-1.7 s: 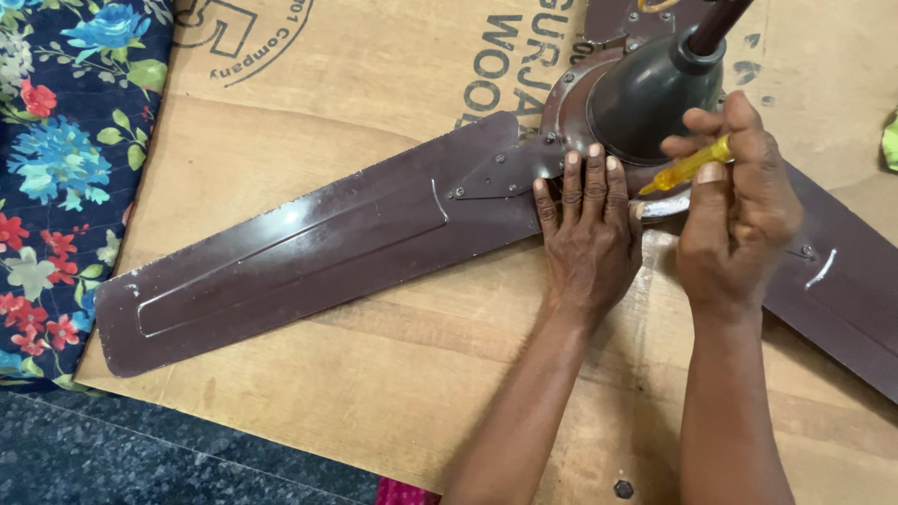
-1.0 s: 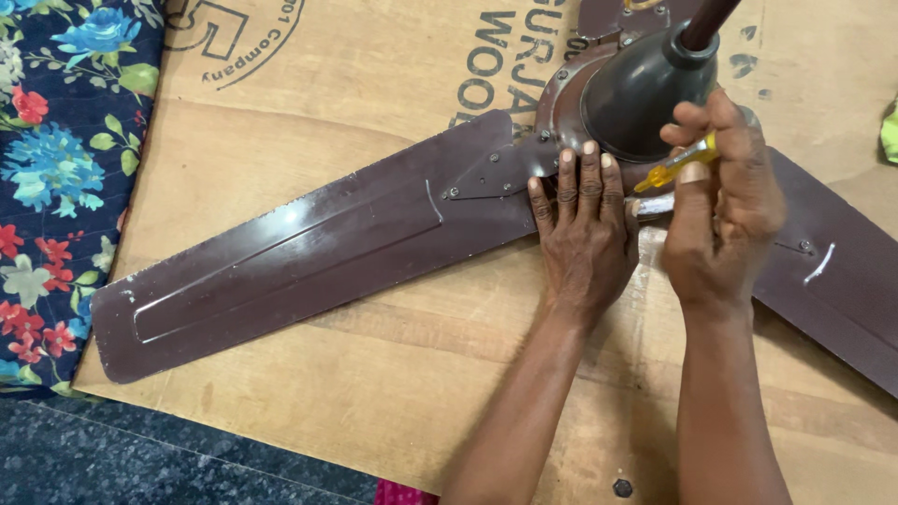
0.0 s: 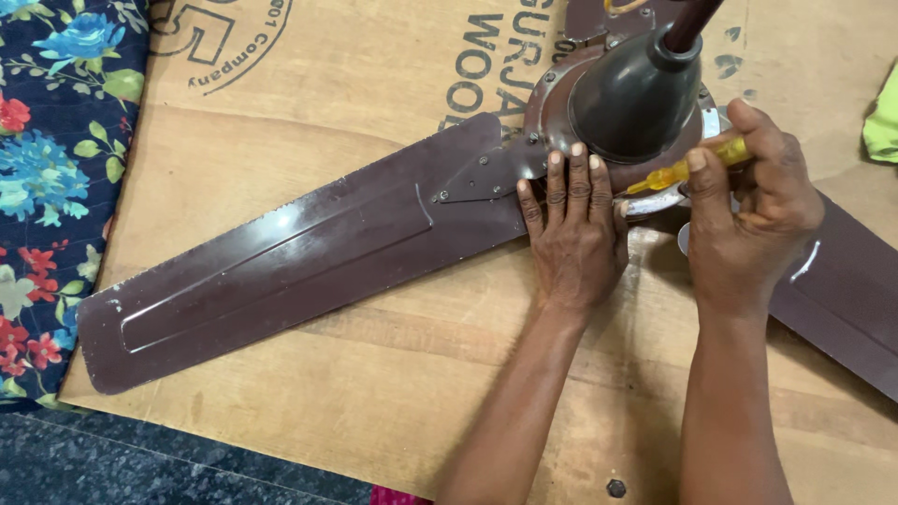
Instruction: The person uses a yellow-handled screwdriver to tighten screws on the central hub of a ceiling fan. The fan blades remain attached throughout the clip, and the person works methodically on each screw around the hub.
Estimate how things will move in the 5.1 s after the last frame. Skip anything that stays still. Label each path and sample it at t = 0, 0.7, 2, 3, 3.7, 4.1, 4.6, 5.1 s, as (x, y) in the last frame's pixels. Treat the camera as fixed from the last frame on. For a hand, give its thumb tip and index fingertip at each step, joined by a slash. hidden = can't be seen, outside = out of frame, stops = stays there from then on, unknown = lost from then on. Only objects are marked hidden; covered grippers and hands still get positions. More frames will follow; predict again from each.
yellow-handled screwdriver: (676, 173) (746, 158) (778, 151) (697, 170) (682, 168) (679, 174) (675, 169) (647, 184)
black cone-shaped fan cover: (636, 98) (636, 98) (678, 34) (646, 98) stops
left hand: (621, 203)/(597, 158) (632, 185)/(594, 130) (693, 94)/outside (616, 220)/(593, 181) (616, 213)/(596, 178) (615, 214)/(598, 177) (619, 206)/(592, 160) (616, 206)/(591, 159)
right hand: (695, 155)/(731, 120) (741, 153)/(793, 130) (774, 145)/(841, 123) (680, 163)/(723, 110) (666, 163)/(710, 113) (683, 160)/(715, 109) (669, 168)/(707, 108) (649, 163)/(657, 135)

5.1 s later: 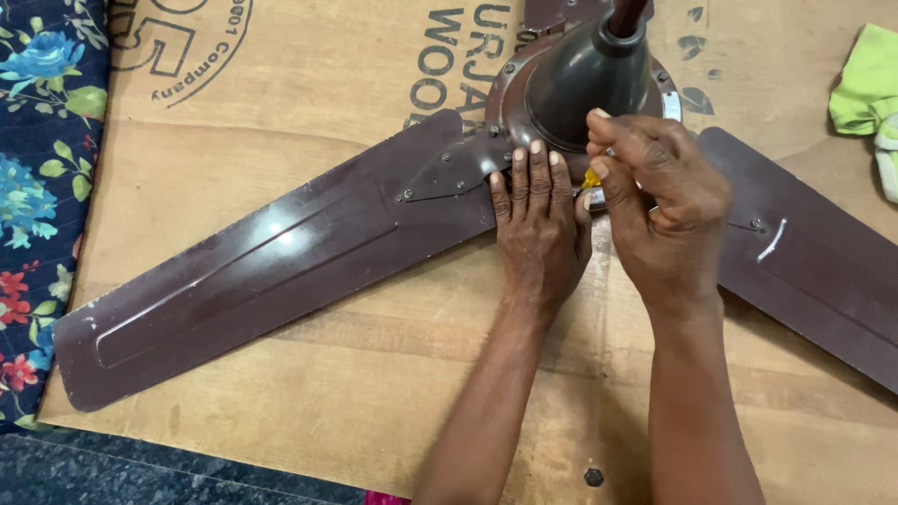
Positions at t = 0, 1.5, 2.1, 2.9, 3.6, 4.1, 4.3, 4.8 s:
yellow-handled screwdriver: (593, 175) (783, 60) (729, 41) (717, 55) (738, 46) (740, 43) (732, 52) (733, 50)
left hand: (581, 198)/(554, 152) (566, 201)/(548, 157) (668, 196)/(663, 165) (686, 195)/(676, 160) (674, 134)/(681, 89) (660, 129)/(656, 88) stops
right hand: (595, 154)/(597, 127) (800, 46)/outside (746, 30)/outside (734, 37)/outside (754, 52)/outside (763, 48)/outside (741, 45)/outside (742, 52)/outside

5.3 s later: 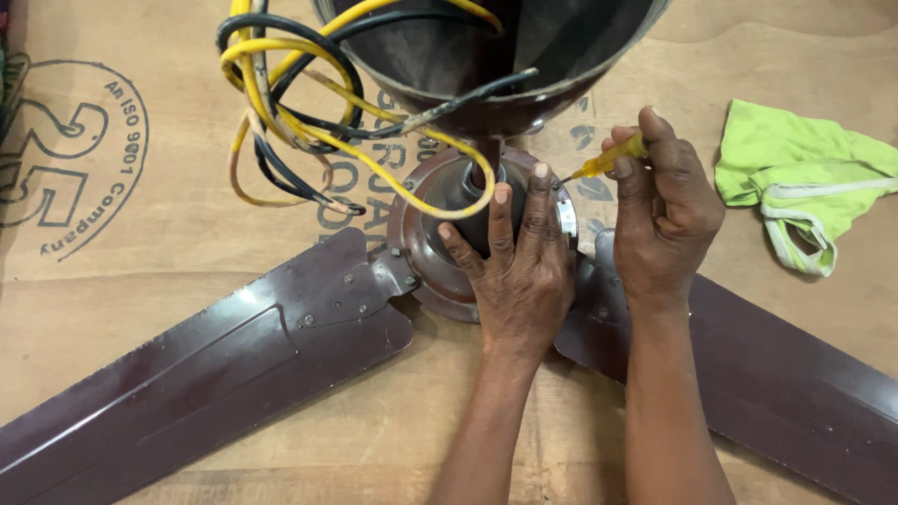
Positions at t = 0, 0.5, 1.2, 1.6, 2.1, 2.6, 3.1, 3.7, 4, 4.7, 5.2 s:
yellow-handled screwdriver: (603, 163) (587, 167) (570, 168) (588, 167) (587, 162) (590, 159) (589, 161) (595, 165) (592, 165) stops
left hand: (558, 222)/(547, 186) (563, 228)/(548, 193) (561, 225)/(553, 204) (557, 228)/(548, 203) (556, 226)/(547, 200) (555, 226)/(547, 197) (555, 228)/(547, 202) (558, 224)/(547, 198) stops
right hand: (614, 157)/(641, 118) (585, 159)/(606, 122) (575, 162)/(584, 139) (589, 161)/(617, 138) (607, 159)/(615, 120) (602, 171)/(620, 114) (607, 156)/(621, 108) (590, 153)/(626, 130) (597, 146)/(620, 125) (584, 161)/(616, 121) (571, 164)/(606, 123)

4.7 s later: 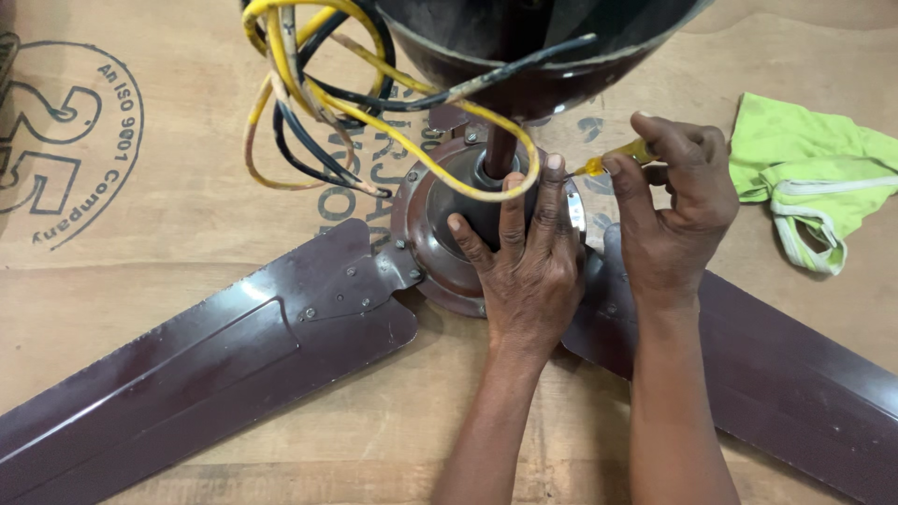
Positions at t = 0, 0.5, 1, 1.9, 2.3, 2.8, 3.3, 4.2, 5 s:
right hand: (600, 157)/(635, 116) (586, 160)/(624, 118) (625, 149)/(654, 115) (616, 153)/(651, 108) (617, 154)/(654, 106) (624, 154)/(658, 101) (619, 153)/(659, 99) (597, 154)/(637, 111) (595, 154)/(632, 114)

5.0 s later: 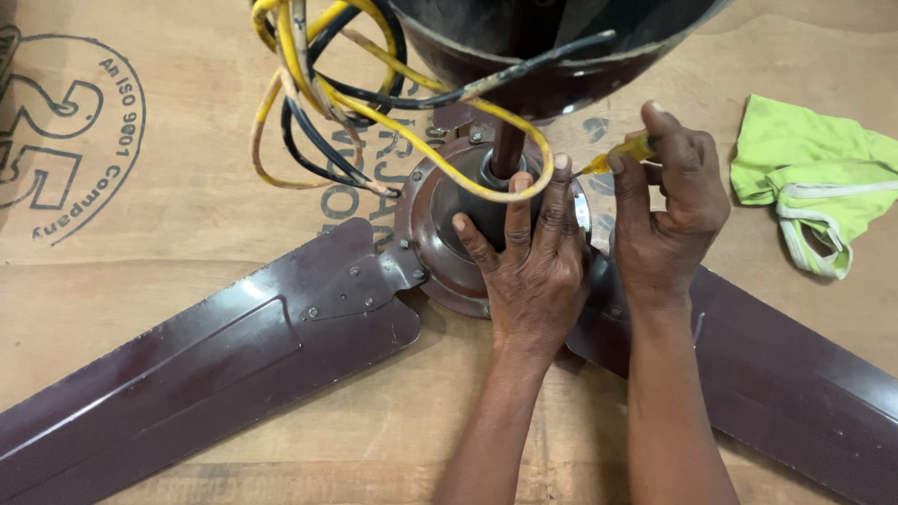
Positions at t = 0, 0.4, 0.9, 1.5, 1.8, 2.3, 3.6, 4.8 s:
right hand: (605, 152)/(644, 112) (625, 150)/(635, 115) (625, 147)/(643, 119) (608, 151)/(629, 125) (634, 156)/(641, 113) (605, 154)/(641, 114) (603, 151)/(622, 121) (605, 154)/(622, 122)

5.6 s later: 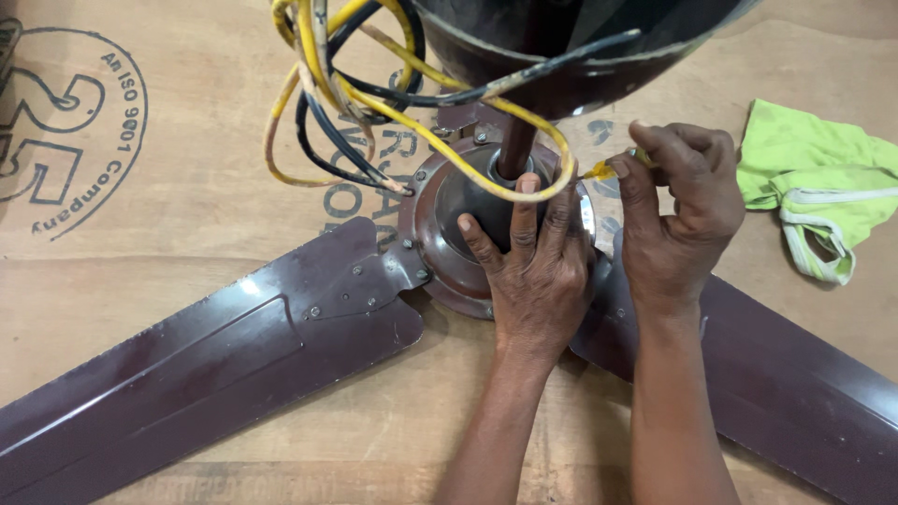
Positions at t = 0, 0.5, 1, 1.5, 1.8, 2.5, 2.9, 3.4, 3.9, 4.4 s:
yellow-handled screwdriver: (610, 167) (606, 160) (613, 158) (610, 161) (612, 165) (609, 161) (612, 164) (642, 151) (629, 157) (628, 160)
right hand: (607, 154)/(634, 131) (616, 152)/(619, 124) (610, 158)/(638, 122) (612, 153)/(633, 128) (613, 152)/(633, 123) (624, 170)/(630, 112) (587, 171)/(616, 132) (648, 155)/(686, 107) (632, 155)/(659, 117) (626, 157)/(655, 117)

